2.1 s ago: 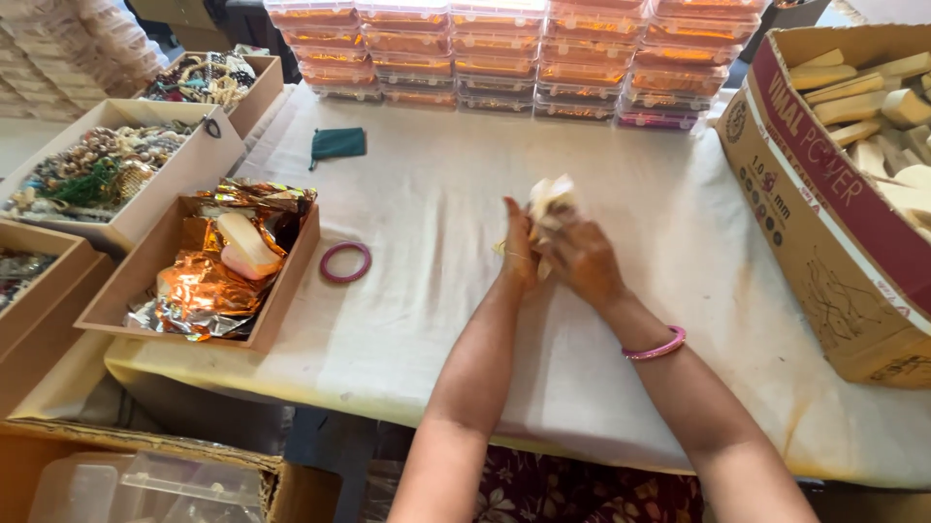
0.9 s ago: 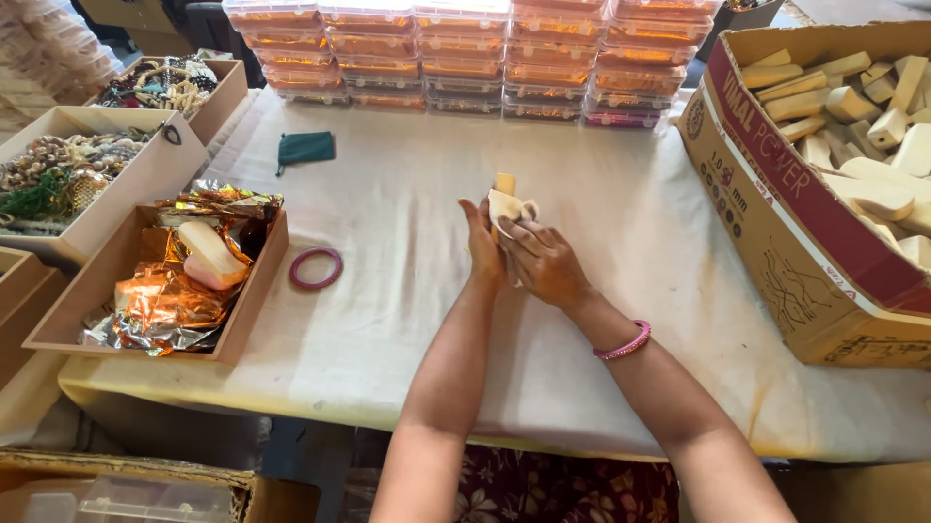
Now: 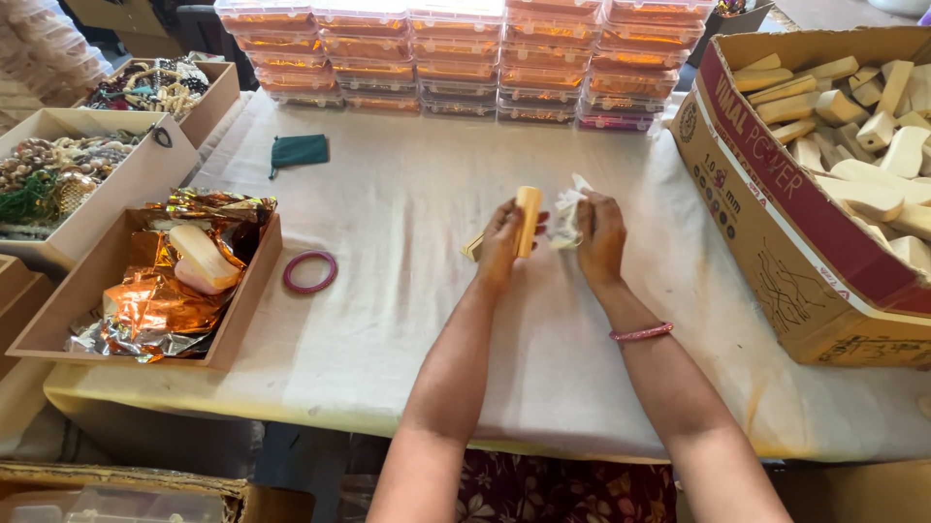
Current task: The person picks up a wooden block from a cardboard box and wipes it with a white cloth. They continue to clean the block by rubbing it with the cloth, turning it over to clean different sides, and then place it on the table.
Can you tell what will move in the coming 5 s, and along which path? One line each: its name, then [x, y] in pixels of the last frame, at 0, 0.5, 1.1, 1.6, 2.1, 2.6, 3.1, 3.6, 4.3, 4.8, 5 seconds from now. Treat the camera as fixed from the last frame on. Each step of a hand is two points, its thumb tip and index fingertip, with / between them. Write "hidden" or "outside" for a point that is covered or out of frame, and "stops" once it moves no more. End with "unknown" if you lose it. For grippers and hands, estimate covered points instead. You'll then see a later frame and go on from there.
white cloth: [567, 215] [563, 218] [528, 192] [547, 197] [539, 218] [538, 211] [531, 259] [542, 204] [491, 208] [501, 196] [521, 188]
pale wooden block: [527, 219] [538, 221] [515, 229] [536, 233] [543, 249] [543, 240] [529, 205] [535, 217] [552, 230] stops
pale wooden block: [474, 245] [474, 245] [474, 245] [474, 245] [474, 245] [474, 245] [491, 228] [504, 215] [486, 225] [507, 240] [515, 246]
left hand: [521, 208]/[530, 199] [539, 211]/[539, 199] [498, 203]/[522, 197] [540, 216]/[549, 219] [542, 234]/[543, 225] [544, 244]/[544, 216] [517, 206]/[513, 190] [501, 208]/[492, 190] [451, 202]/[509, 191] [467, 201]/[513, 197] [486, 203]/[524, 205]
right hand: [580, 207]/[577, 196] [564, 215]/[567, 191] [523, 237]/[521, 208] [551, 212]/[552, 197] [554, 211]/[551, 207] [556, 213]/[544, 211] [532, 220]/[528, 213] [554, 229]/[540, 204] [493, 265]/[486, 236] [513, 245]/[505, 215] [520, 234]/[514, 205]

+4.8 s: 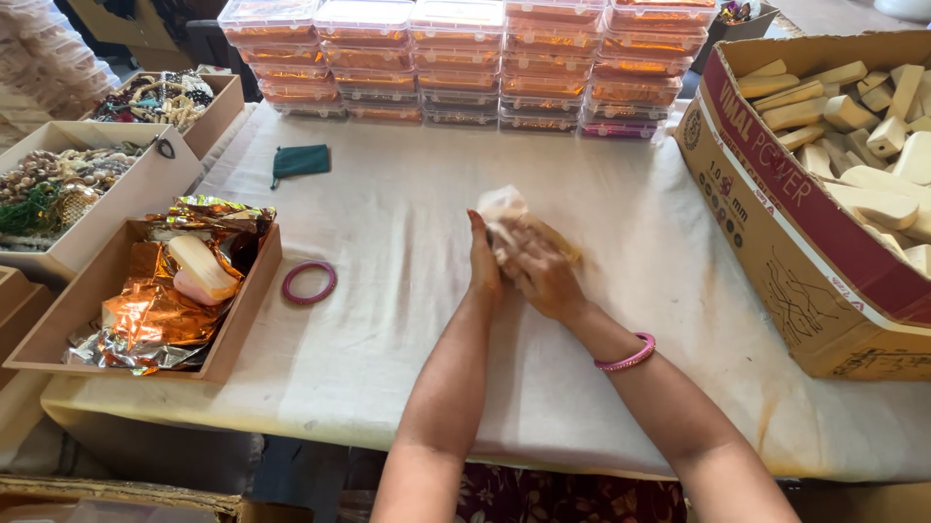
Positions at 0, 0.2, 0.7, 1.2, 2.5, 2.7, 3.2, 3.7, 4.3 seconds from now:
white cloth: [502, 208] [521, 200] [488, 253] [496, 250] [514, 285] [500, 250] [491, 224] [529, 229] [546, 253]
pale wooden block: [507, 252] [515, 258] [505, 217] [506, 216] [483, 222] [489, 221] [487, 231] [508, 253] [527, 242]
left hand: [469, 213]/[514, 209] [488, 215]/[526, 216] [491, 217]/[497, 206] [494, 216]/[509, 202] [474, 218]/[487, 208] [476, 217]/[481, 199] [455, 214]/[500, 206] [478, 211]/[526, 207] [531, 231]/[532, 214]
right hand: [515, 257]/[506, 227] [521, 245]/[515, 216] [509, 271]/[503, 251] [502, 268]/[502, 254] [512, 277]/[500, 238] [508, 274]/[492, 244] [497, 283]/[481, 244] [529, 250]/[520, 228] [558, 227]/[553, 205]

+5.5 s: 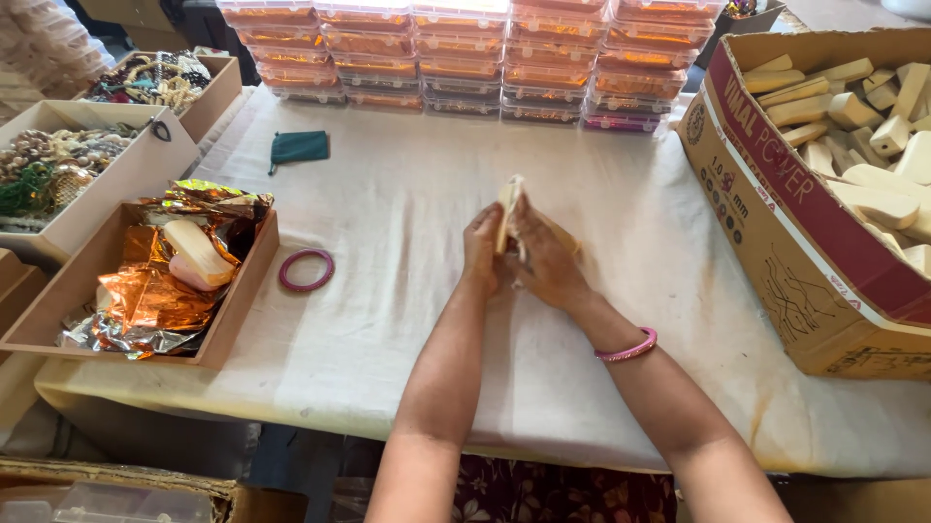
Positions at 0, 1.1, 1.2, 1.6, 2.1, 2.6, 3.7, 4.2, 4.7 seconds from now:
white cloth: [515, 203] [548, 198] [527, 210] [540, 208] [532, 209] [533, 204] [528, 204] [518, 221] [513, 223]
pale wooden block: [506, 219] [525, 224] [515, 222] [524, 240] [518, 241] [518, 244] [512, 237] [505, 232] [503, 228]
left hand: [499, 206]/[509, 205] [511, 210]/[524, 200] [504, 208]/[516, 193] [518, 216]/[531, 203] [511, 218]/[525, 200] [515, 218]/[527, 201] [491, 198]/[522, 195] [472, 196]/[516, 193] [479, 195]/[509, 190]
right hand: [516, 256]/[516, 209] [544, 225]/[540, 206] [532, 241]/[523, 223] [544, 227]/[537, 207] [536, 229]/[528, 211] [525, 230]/[532, 211] [530, 232]/[518, 211] [525, 237]/[512, 219] [525, 245]/[510, 227]

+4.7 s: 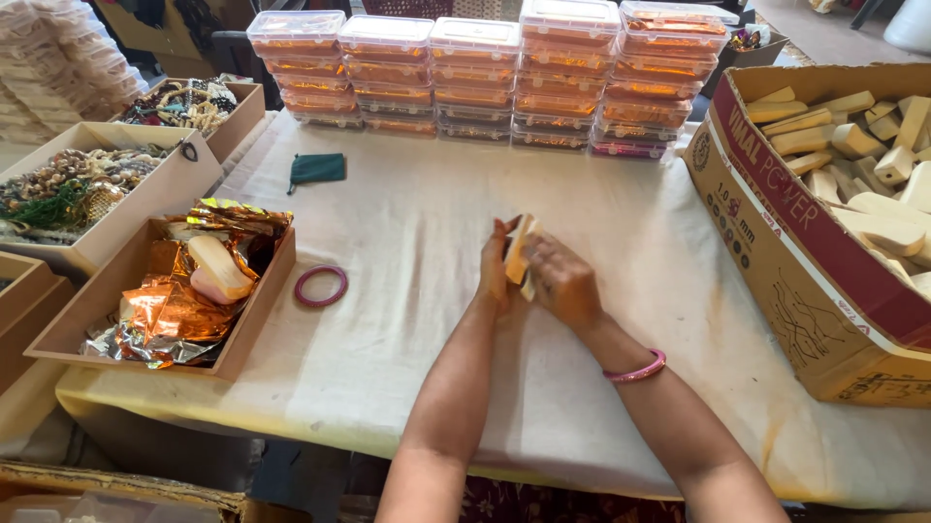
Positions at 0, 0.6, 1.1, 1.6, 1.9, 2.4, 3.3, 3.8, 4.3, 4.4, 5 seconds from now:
white cloth: [527, 247] [516, 263] [515, 267] [507, 265] [534, 255] [544, 240] [532, 269] [526, 258] [519, 256] [541, 245] [535, 233]
pale wooden block: [516, 251] [521, 234] [522, 238] [506, 231] [523, 252] [524, 257] [521, 265] [519, 269] [520, 261] [524, 268] [523, 269]
left hand: [493, 220]/[523, 216] [481, 220]/[524, 215] [491, 223]/[521, 215] [498, 227]/[504, 206] [518, 233]/[525, 214] [520, 238]/[531, 220] [518, 230]/[528, 225] [510, 227]/[534, 227] [482, 221]/[529, 218] [493, 221]/[539, 224] [489, 224]/[538, 230]
right hand: [538, 268]/[524, 251] [526, 276]/[512, 258] [526, 268]/[516, 250] [522, 279]/[507, 260] [545, 267]/[533, 243] [541, 270]/[530, 245] [554, 248]/[552, 237] [536, 256]/[533, 237] [529, 269]/[522, 252] [546, 258]/[539, 240] [532, 259]/[538, 228]

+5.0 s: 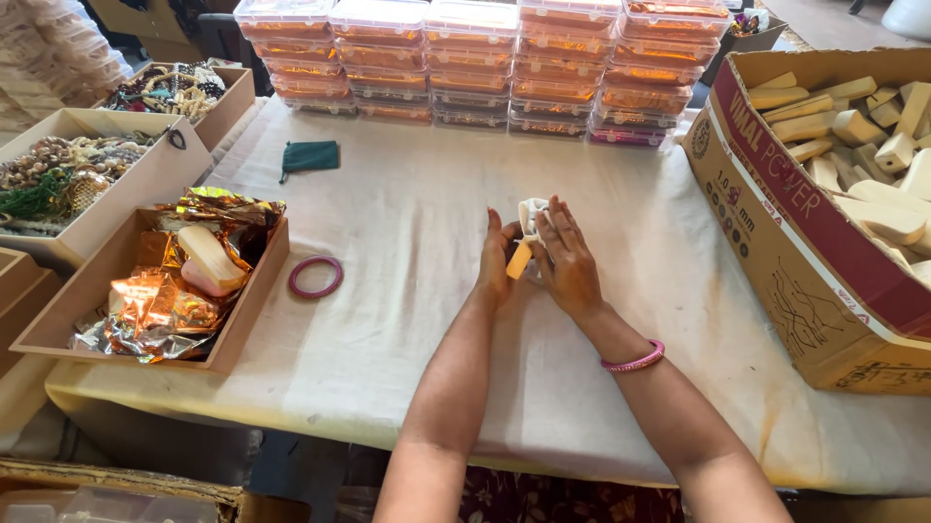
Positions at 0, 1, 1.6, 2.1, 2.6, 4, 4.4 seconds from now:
white cloth: [532, 219] [514, 242] [519, 229] [505, 242] [498, 258] [535, 223] [526, 227]
pale wooden block: [519, 256] [512, 229] [512, 245] [507, 225] [493, 229] [522, 248] [516, 250]
left hand: [485, 210]/[535, 217] [500, 217]/[514, 211] [503, 225]/[513, 213] [494, 217]/[501, 200] [484, 216]/[490, 199] [495, 210]/[535, 207] [484, 210]/[527, 207]
right hand: [530, 246]/[536, 214] [529, 259]/[518, 249] [535, 253]/[522, 239] [522, 260]/[505, 247] [512, 272]/[501, 260] [546, 244]/[535, 228] [541, 247]/[529, 231]

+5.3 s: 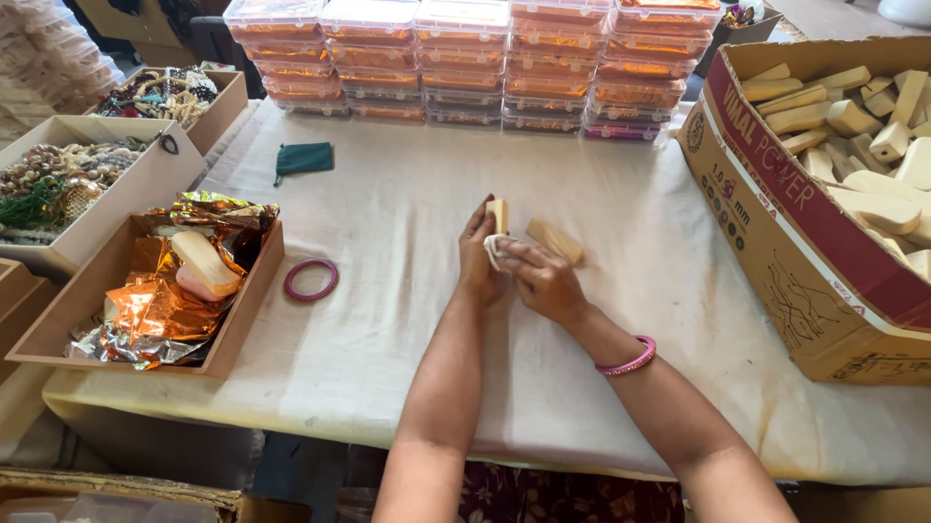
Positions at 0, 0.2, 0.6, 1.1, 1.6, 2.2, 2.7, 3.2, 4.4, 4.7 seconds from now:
white cloth: [496, 251] [520, 230] [497, 253] [507, 243] [539, 238] [532, 236] [544, 234] [551, 235] [542, 240] [513, 253]
pale wooden block: [498, 221] [513, 253] [501, 221] [505, 224] [519, 242] [517, 246] [528, 249] [529, 226] [532, 230] [497, 228]
left hand: [494, 216]/[496, 196] [511, 223]/[516, 201] [476, 207]/[502, 197] [499, 216]/[505, 202] [519, 220]/[521, 211] [507, 216]/[522, 207] [524, 220]/[533, 203] [534, 230]/[529, 201] [537, 240]/[533, 212] [491, 209]/[497, 195]
right hand: [517, 265]/[503, 257] [536, 247]/[524, 231] [515, 268]/[497, 260] [526, 264]/[508, 253] [543, 236]/[543, 218] [537, 243]/[539, 228] [551, 237]/[548, 219] [561, 230]/[558, 210] [557, 235]/[548, 216] [520, 257]/[517, 243]

